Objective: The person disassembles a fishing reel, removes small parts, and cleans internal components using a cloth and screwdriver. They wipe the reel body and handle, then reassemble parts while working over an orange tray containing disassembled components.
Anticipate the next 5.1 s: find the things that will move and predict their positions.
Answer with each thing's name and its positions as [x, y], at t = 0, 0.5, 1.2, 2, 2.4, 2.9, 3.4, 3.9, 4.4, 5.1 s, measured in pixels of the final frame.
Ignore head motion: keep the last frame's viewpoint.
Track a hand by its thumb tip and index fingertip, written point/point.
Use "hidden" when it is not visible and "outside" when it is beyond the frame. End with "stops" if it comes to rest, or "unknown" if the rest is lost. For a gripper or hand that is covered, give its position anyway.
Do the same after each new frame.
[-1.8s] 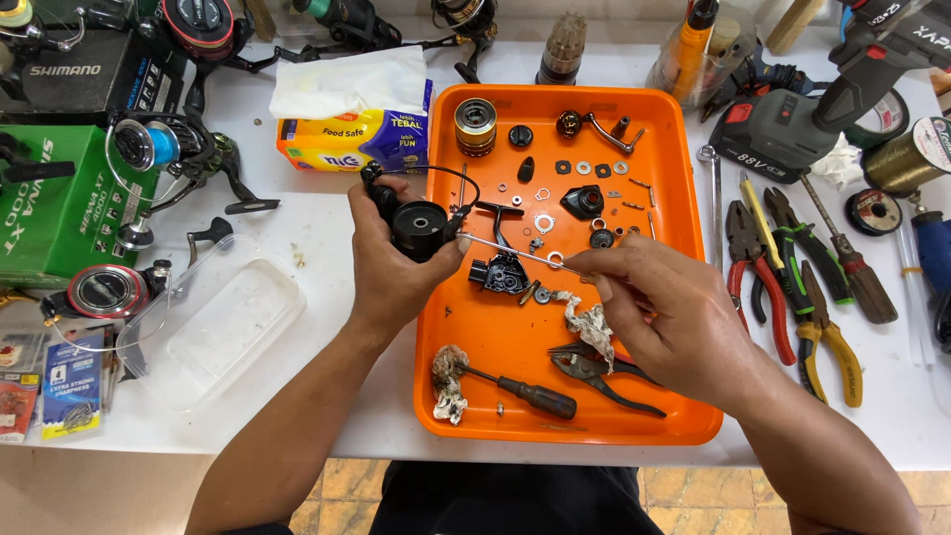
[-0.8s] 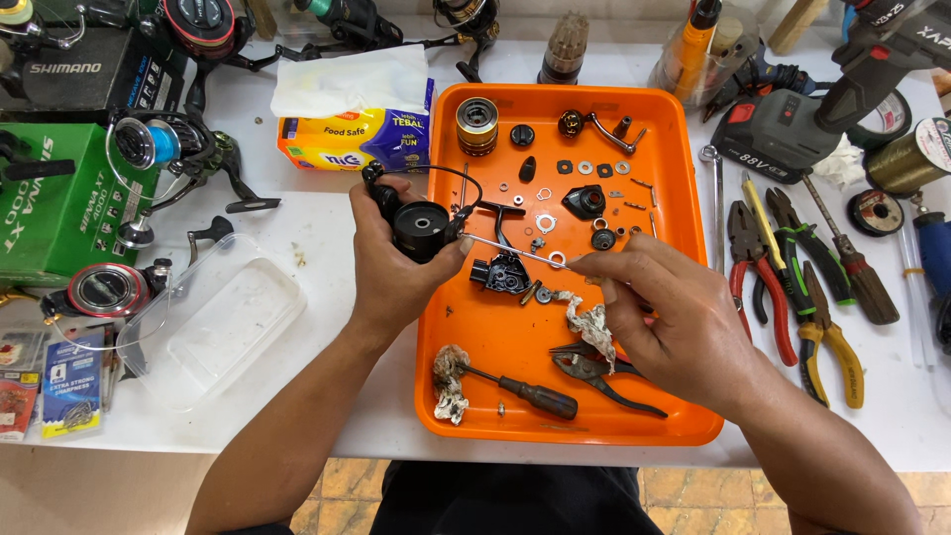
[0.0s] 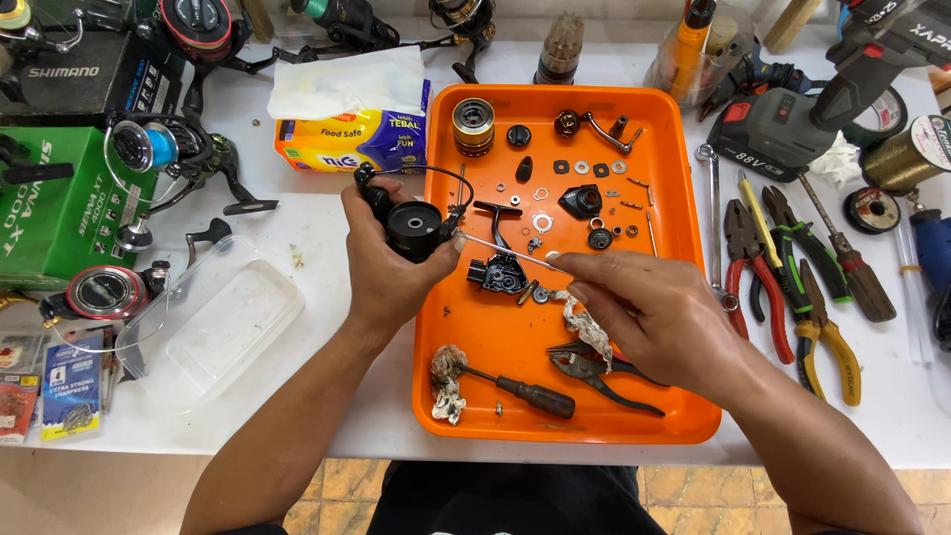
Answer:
right hand: [581, 290]/[559, 258] [582, 293]/[559, 265] [585, 286]/[559, 262] [594, 301]/[583, 260] [591, 296]/[578, 264] [591, 296]/[581, 261] [592, 297]/[584, 258] [599, 284]/[590, 243] [596, 279]/[589, 241] [605, 274]/[595, 232]

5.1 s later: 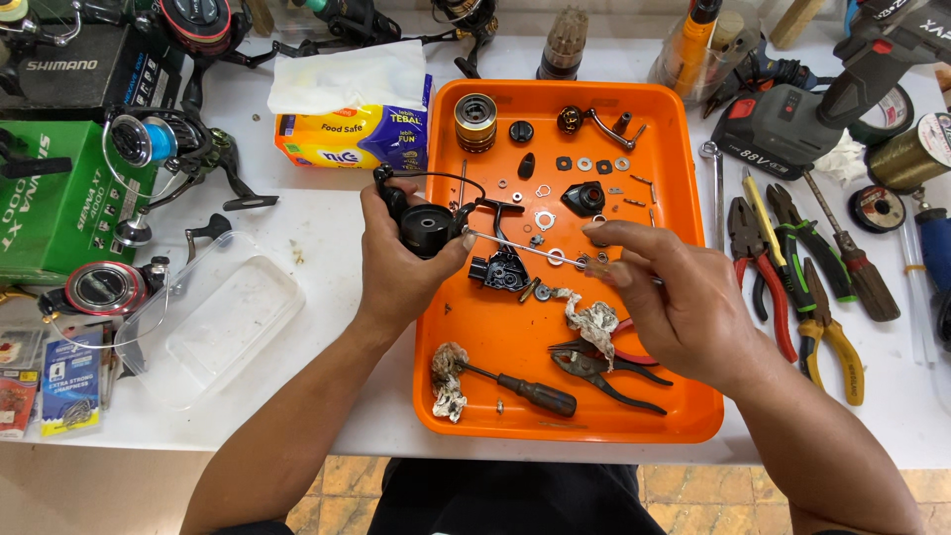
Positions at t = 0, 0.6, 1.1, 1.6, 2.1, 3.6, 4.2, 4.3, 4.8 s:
black reel rotor: [425, 229] [424, 229] [423, 228] [422, 229] [423, 229] [420, 228] [474, 268] [475, 269] [483, 268]
screwdriver with translucent red handle: [569, 262] [568, 261] [568, 264] [572, 262] [570, 266] [527, 304] [538, 334] stops
black wire bail arm: [453, 175] [452, 174] [452, 172] [450, 172] [451, 171] [448, 170] [509, 210] [510, 210] [516, 214]
left hand: [468, 238]/[412, 197] [465, 237]/[410, 195] [467, 237]/[410, 195] [465, 239]/[408, 195] [464, 239]/[408, 196] [465, 238]/[402, 185] [511, 287]/[446, 221] [512, 287]/[448, 221] [521, 284]/[459, 219]
right hand: [609, 272]/[599, 230] [595, 287]/[600, 234] [607, 281]/[601, 228] [603, 276]/[612, 225] [603, 282]/[599, 244] [570, 328]/[565, 315] [533, 306]/[532, 283] [529, 305]/[532, 280] [537, 285]/[540, 280]

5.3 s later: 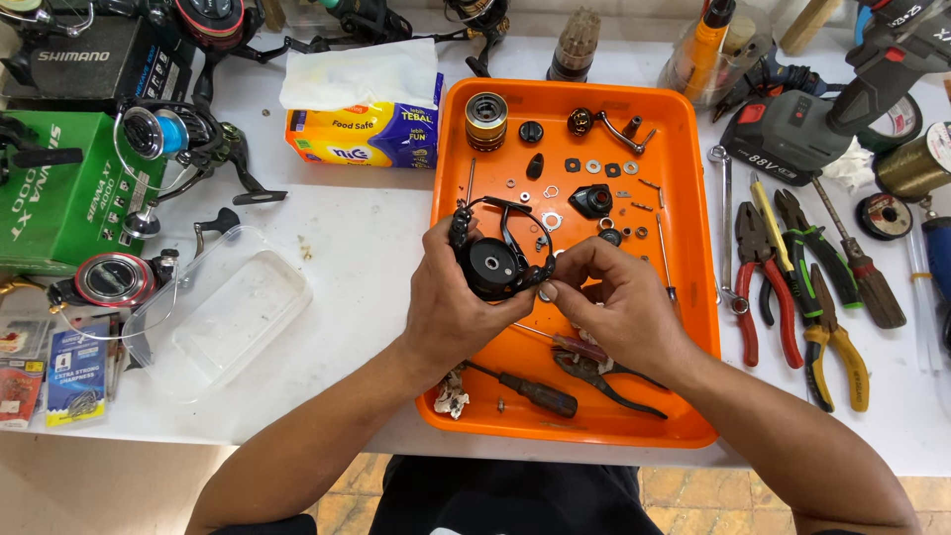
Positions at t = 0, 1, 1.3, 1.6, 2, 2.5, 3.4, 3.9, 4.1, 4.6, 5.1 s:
black reel rotor: [490, 267] [461, 249] [464, 257] [453, 255] [377, 220] [349, 214] [408, 236] [411, 238] [423, 243] [463, 255] [470, 256]
black wire bail arm: [525, 213] [495, 193] [500, 196] [490, 188] [405, 142] [380, 130] [450, 165] [454, 170] [465, 176] [500, 196] [513, 203]
tiny metal screw: [548, 273] [581, 246] [594, 228] [614, 215] [599, 220] [537, 173] hidden hidden hidden [553, 120] [553, 120]
left hand: [528, 283]/[465, 223] [510, 273]/[449, 204] [504, 284]/[446, 207] [498, 285]/[435, 200] [435, 245]/[357, 166] [403, 239]/[323, 172] [455, 269]/[388, 193] [459, 271]/[395, 194] [468, 275]/[412, 194] [502, 286]/[460, 205] [503, 293]/[473, 213]
right hand: [548, 289]/[550, 280] [591, 257]/[588, 245] [606, 231]/[602, 224] [625, 222]/[621, 211] [609, 227]/[604, 215] [558, 171]/[554, 171] [570, 104]/[566, 108] [565, 105]/[569, 114] [546, 99]/[550, 105] [509, 267]/[498, 254] [540, 259]/[523, 252]

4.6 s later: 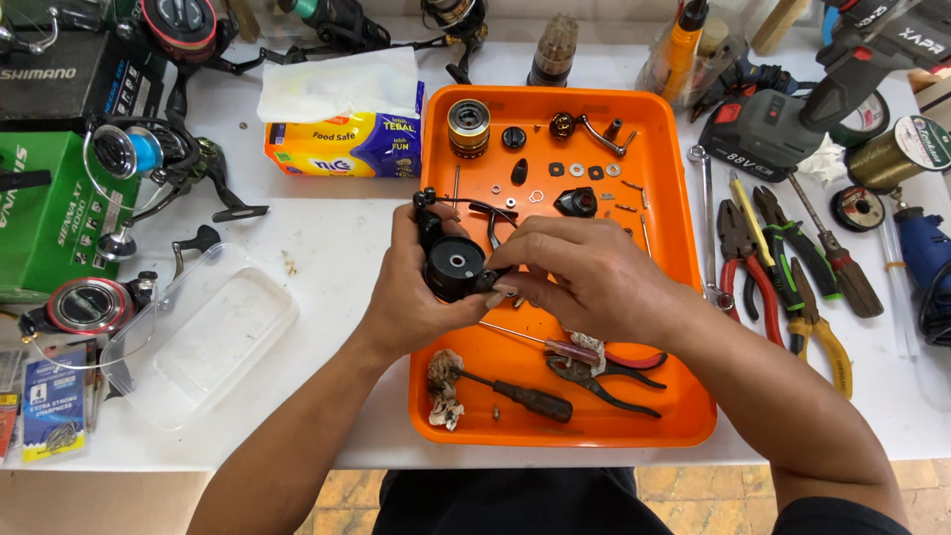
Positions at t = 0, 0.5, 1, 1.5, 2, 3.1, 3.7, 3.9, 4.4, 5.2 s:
black reel rotor: [455, 266] [462, 267] [468, 273] [469, 273] [471, 277] [485, 286] [491, 293] [491, 294] [473, 271] [460, 263]
black wire bail arm: [490, 207] [504, 213] [555, 253] [577, 254] [580, 258] [578, 244] [570, 242] [565, 245] [588, 219] [631, 230]
left hand: [495, 296]/[449, 216] [497, 303]/[463, 223] [492, 316]/[475, 223] [475, 313]/[482, 228] [483, 309]/[483, 234] [480, 311]/[495, 248] [479, 325]/[504, 252] [482, 323]/[503, 250] [472, 307]/[469, 224] [455, 285]/[457, 217]
right hand: [503, 278]/[491, 265] [534, 268]/[516, 263] [570, 260]/[554, 250] [548, 317]/[547, 310] [553, 318]/[551, 319] [553, 316]/[551, 305] [553, 316]/[555, 309] [557, 319]/[555, 311] [568, 289]/[568, 273] [629, 276]/[642, 277]

